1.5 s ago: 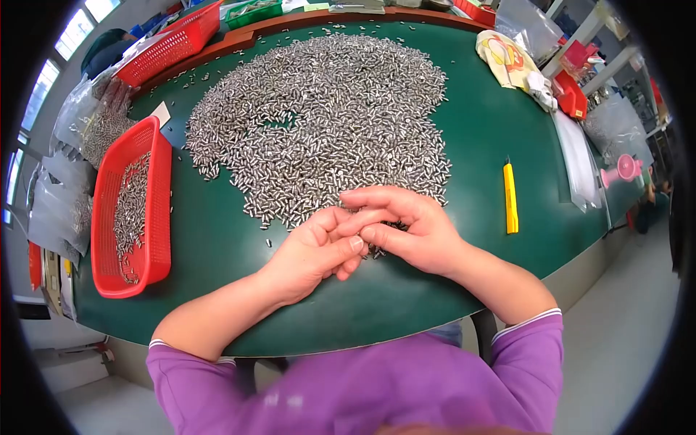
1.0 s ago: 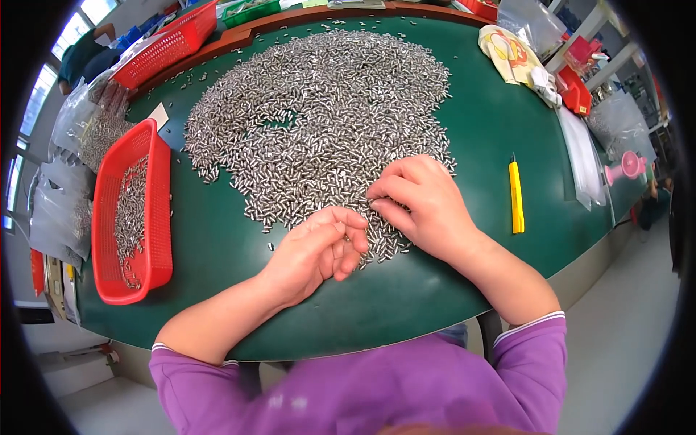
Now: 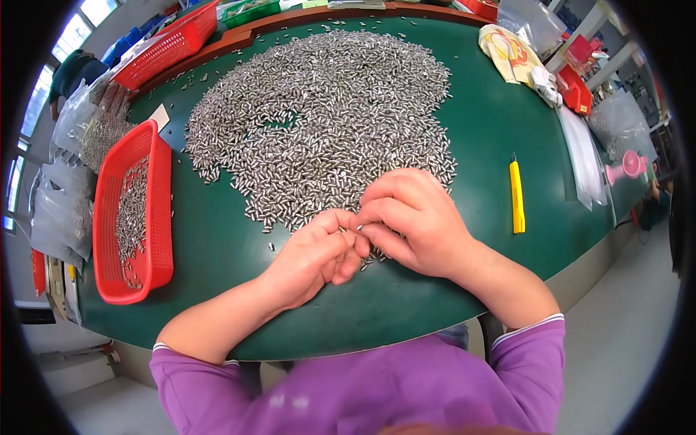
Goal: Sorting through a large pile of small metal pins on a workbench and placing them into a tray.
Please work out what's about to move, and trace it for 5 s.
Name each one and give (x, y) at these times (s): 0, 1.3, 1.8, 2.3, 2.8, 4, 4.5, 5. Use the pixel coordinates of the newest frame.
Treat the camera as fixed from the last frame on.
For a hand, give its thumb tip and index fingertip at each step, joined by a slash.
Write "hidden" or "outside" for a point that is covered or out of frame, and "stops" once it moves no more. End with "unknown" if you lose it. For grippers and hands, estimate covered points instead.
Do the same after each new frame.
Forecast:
left hand: (349, 231)/(361, 226) (358, 231)/(365, 228) (342, 223)/(361, 226) (352, 232)/(361, 226) (343, 217)/(358, 224) (346, 221)/(357, 224) stops
right hand: (370, 228)/(368, 216) (364, 245)/(342, 227) (378, 207)/(372, 197) (379, 210)/(371, 195) (382, 207)/(378, 194) (366, 218)/(370, 204) (364, 234)/(366, 217) (362, 235)/(366, 218)

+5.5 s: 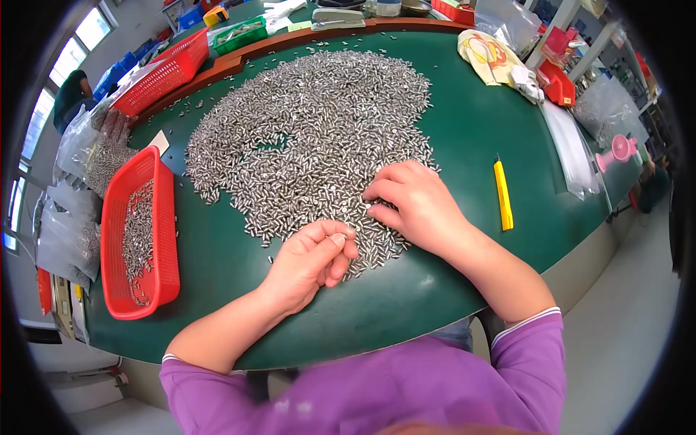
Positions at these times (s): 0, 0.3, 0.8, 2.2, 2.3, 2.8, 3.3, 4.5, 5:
handful of small metal pins: hidden (325, 242) hidden hidden (334, 251) (334, 250) (333, 250) hidden (340, 250)
right hand: (377, 211)/(373, 195) (371, 205)/(372, 195) (358, 235)/(343, 201) (359, 231)/(347, 213) (365, 223)/(355, 209) (348, 248)/(339, 232) (358, 220)/(356, 211) (360, 220)/(354, 205) (372, 219)/(358, 195)

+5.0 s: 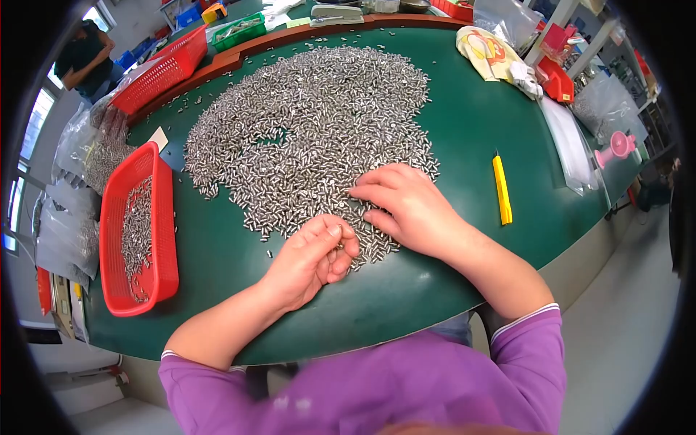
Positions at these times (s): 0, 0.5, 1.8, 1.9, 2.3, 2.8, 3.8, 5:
handful of small metal pins: (339, 245) (327, 234) (324, 237) (325, 237) (332, 242) (326, 237) (324, 234) (338, 241)
left hand: (337, 223)/(348, 231) (341, 230)/(350, 225) (344, 235)/(347, 229) (347, 236)/(350, 232) (330, 223)/(343, 230) (346, 236)/(348, 228) (340, 230)/(345, 228) (335, 228)/(348, 229)
right hand: (371, 214)/(357, 190) (356, 226)/(352, 216) (356, 235)/(338, 219) (356, 240)/(334, 222) (369, 213)/(363, 203) (353, 231)/(335, 204) (360, 228)/(343, 209) (367, 213)/(369, 205)

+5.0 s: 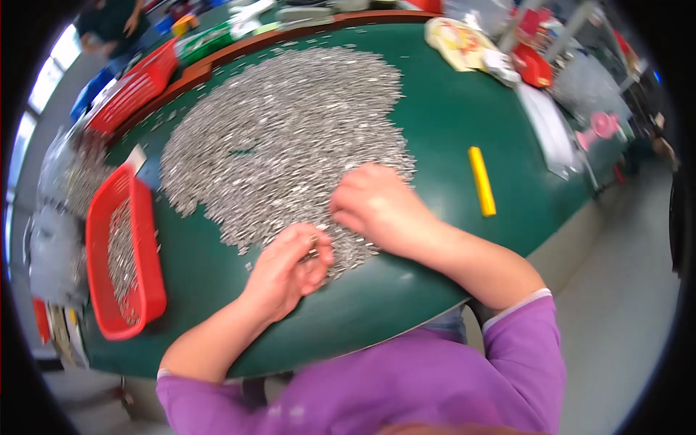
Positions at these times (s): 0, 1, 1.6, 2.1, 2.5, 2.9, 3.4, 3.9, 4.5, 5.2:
handful of small metal pins: (312, 250) hidden (291, 255) (294, 257) (302, 256) (309, 256) stops
left hand: (307, 237)/(321, 237) (289, 234)/(297, 231) (287, 232)/(296, 241) (289, 239)/(299, 242) (303, 244)/(306, 239) (304, 233)/(320, 244) (314, 244)/(318, 242) (308, 248)/(315, 238) (311, 239)/(320, 235) (304, 236)/(317, 239)
right hand: (340, 218)/(341, 210) (309, 255)/(284, 228) (329, 215)/(326, 208) (316, 218)/(317, 209) (320, 253)/(308, 236) (342, 210)/(340, 203) (340, 221)/(339, 213) (329, 225)/(325, 214) (331, 229)/(330, 219) (337, 230)/(330, 219)

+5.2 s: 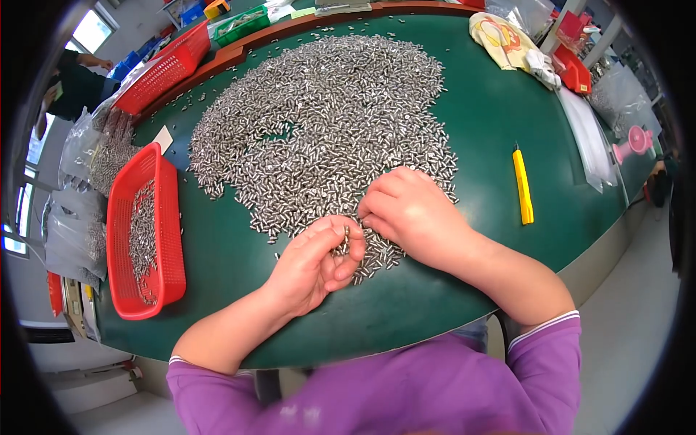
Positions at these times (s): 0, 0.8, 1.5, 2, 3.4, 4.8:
left hand: (341, 227)/(354, 231) (346, 229)/(359, 238) (351, 234)/(359, 235) (348, 238)/(361, 230) (340, 225)/(353, 231) (136, 191)/(139, 180)
right hand: (375, 223)/(369, 211) (376, 228)/(364, 215) (365, 243)/(351, 228) (370, 217)/(366, 207) (380, 211)/(373, 198) (362, 207)/(364, 197)

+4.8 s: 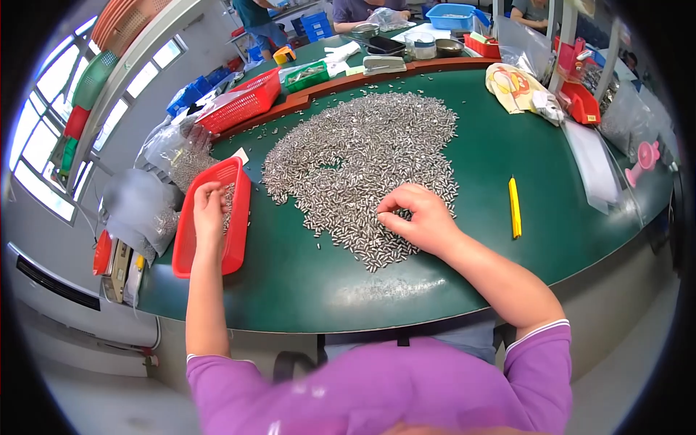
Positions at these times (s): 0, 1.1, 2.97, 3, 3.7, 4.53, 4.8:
yellow utility knife: (514, 207) (514, 207) (461, 321) (461, 321) (466, 332) (477, 333) (477, 332)
small metal pin: hidden hidden (436, 290) (436, 290) (435, 292) (444, 302) (444, 303)
left hand: (216, 189)/(219, 182) (422, 275)/(417, 272) (429, 291)/(429, 289) (430, 290)/(429, 289) (431, 292)/(433, 290) (440, 297)/(443, 303) (440, 298)/(445, 302)
right hand: (382, 218)/(385, 211) (465, 245)/(472, 212) (458, 332)/(455, 298) (458, 332)/(455, 298) (457, 336)/(457, 308) (465, 334)/(468, 304) (464, 334)/(469, 303)

